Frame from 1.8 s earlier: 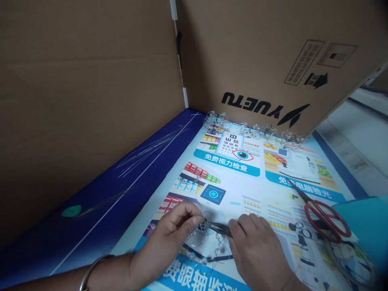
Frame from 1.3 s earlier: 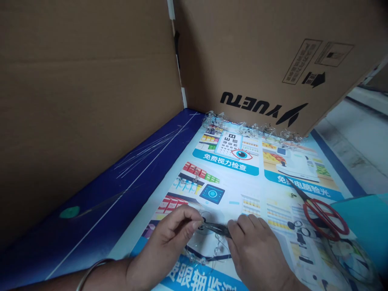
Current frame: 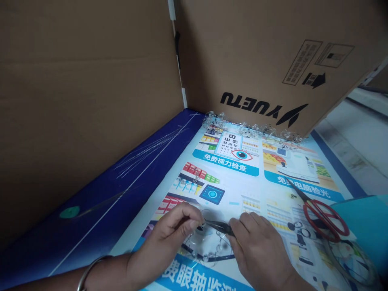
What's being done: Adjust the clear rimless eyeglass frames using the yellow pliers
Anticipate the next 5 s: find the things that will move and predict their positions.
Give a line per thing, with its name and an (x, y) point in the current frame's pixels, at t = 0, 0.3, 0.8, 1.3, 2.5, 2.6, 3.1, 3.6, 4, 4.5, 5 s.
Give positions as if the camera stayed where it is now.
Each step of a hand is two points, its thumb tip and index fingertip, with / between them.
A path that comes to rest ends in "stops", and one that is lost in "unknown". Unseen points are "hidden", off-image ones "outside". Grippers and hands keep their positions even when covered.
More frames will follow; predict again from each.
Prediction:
yellow-handled pliers: (226, 229) (229, 227) (227, 230) (224, 231) (225, 222) (225, 222) (224, 224) (224, 224) (225, 224) (222, 224) (229, 221)
clear beaded wire frame: (206, 245) (205, 243) (205, 245) (205, 247) (201, 235) (200, 235) (200, 236) (199, 237) (199, 236) (200, 235) (195, 234)
left hand: (196, 219)/(199, 224) (195, 212)/(194, 217) (195, 218)/(196, 222) (197, 221)/(199, 224) (181, 216)/(196, 216) (179, 218)/(196, 218) (194, 215)/(199, 215) (195, 216)/(201, 216) (196, 211)/(199, 216) (192, 215)/(201, 214) (178, 206)/(190, 211)
right hand: (233, 234)/(230, 229) (236, 232)/(231, 225) (235, 234)/(230, 228) (233, 235)/(229, 232) (232, 226)/(228, 222) (233, 226)/(229, 223) (230, 227)/(226, 223) (229, 227)/(226, 225) (230, 226)/(227, 224) (232, 230)/(226, 221) (230, 225)/(228, 221)

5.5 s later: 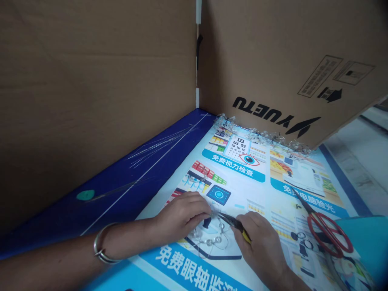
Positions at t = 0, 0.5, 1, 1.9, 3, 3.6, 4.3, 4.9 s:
yellow-handled pliers: (236, 223) (263, 212) (275, 236) (285, 229) (306, 236) (299, 239) (283, 236) (291, 243)
clear beaded wire frame: (209, 230) (211, 226) (211, 219) (235, 215) (240, 217) stops
left hand: (207, 215)/(211, 217) (206, 207)/(212, 206) (206, 204)/(208, 199) (230, 200)/(234, 200) (235, 204)/(239, 202) stops
right hand: (238, 227)/(235, 223) (270, 219)/(269, 219) (286, 244)/(287, 244) (302, 235)/(303, 245) (328, 246)/(334, 257) (316, 246)/(319, 253) (301, 239)/(297, 247) (311, 246)/(311, 254)

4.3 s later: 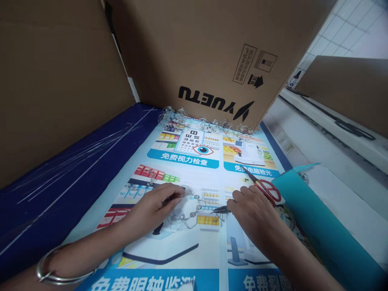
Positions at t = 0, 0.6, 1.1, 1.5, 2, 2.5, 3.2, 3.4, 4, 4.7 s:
yellow-handled pliers: (225, 209) (232, 213) (239, 213) (234, 214) (237, 216) (240, 220) (244, 225) (243, 224) (239, 224) (244, 217)
right hand: (237, 206)/(236, 214) (245, 208)/(245, 215) (253, 208)/(250, 216) (248, 210)/(246, 218) (249, 210)/(248, 218) (251, 216)/(252, 223) (252, 226)/(257, 227) (250, 225)/(255, 226) (248, 225)/(254, 228) (255, 219)/(259, 222)

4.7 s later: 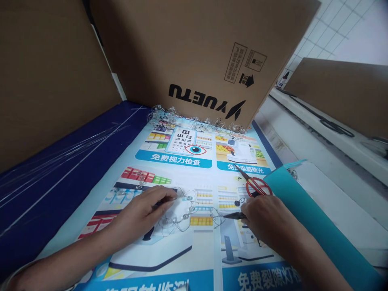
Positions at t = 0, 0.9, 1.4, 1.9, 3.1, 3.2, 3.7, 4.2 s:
yellow-handled pliers: (236, 216) (235, 216) (238, 223) (235, 220) (221, 208) (219, 207) (206, 211) (201, 213)
clear beaded wire frame: (179, 210) (180, 210) (180, 209) (180, 210) (179, 210) (177, 210) (174, 211) (171, 213)
left hand: (173, 202)/(178, 198) (174, 202)/(177, 198) (173, 202)/(177, 198) (173, 203)/(176, 199) (169, 202)/(176, 197) (166, 204)/(173, 196) (167, 221)/(174, 210) (163, 219)/(168, 222)
right hand: (247, 217)/(251, 220) (250, 213)/(247, 216) (250, 220)/(252, 225) (246, 218)/(248, 221) (233, 210)/(237, 214) (230, 209)/(234, 214) (219, 214)/(219, 217) (213, 215)/(212, 219)

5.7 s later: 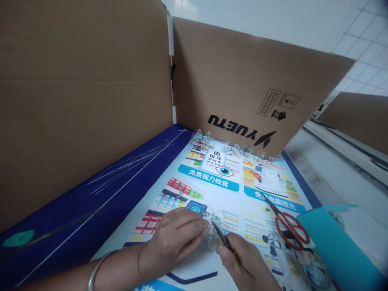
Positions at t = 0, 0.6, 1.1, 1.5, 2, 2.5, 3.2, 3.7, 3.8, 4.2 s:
yellow-handled pliers: (224, 239) (234, 219) (229, 208) (228, 212) (228, 214) (226, 218) (222, 221) stops
clear beaded wire frame: (211, 230) (207, 227) (208, 228) (209, 228) (206, 234) (201, 237) (201, 241) (201, 238) stops
left hand: (201, 231)/(209, 228) (194, 201)/(198, 201) (204, 218)/(205, 212) (204, 214)/(205, 218) (203, 216)/(206, 219) (201, 217)/(203, 222) (199, 219)/(203, 222) (196, 214)/(202, 217) (193, 209)/(200, 214) (196, 221)/(206, 224)
right hand: (221, 247)/(225, 256) (236, 222)/(235, 223) (233, 210)/(231, 208) (234, 213)/(231, 213) (237, 213)/(234, 214) (234, 216)/(231, 216) (230, 217)/(228, 218) stops

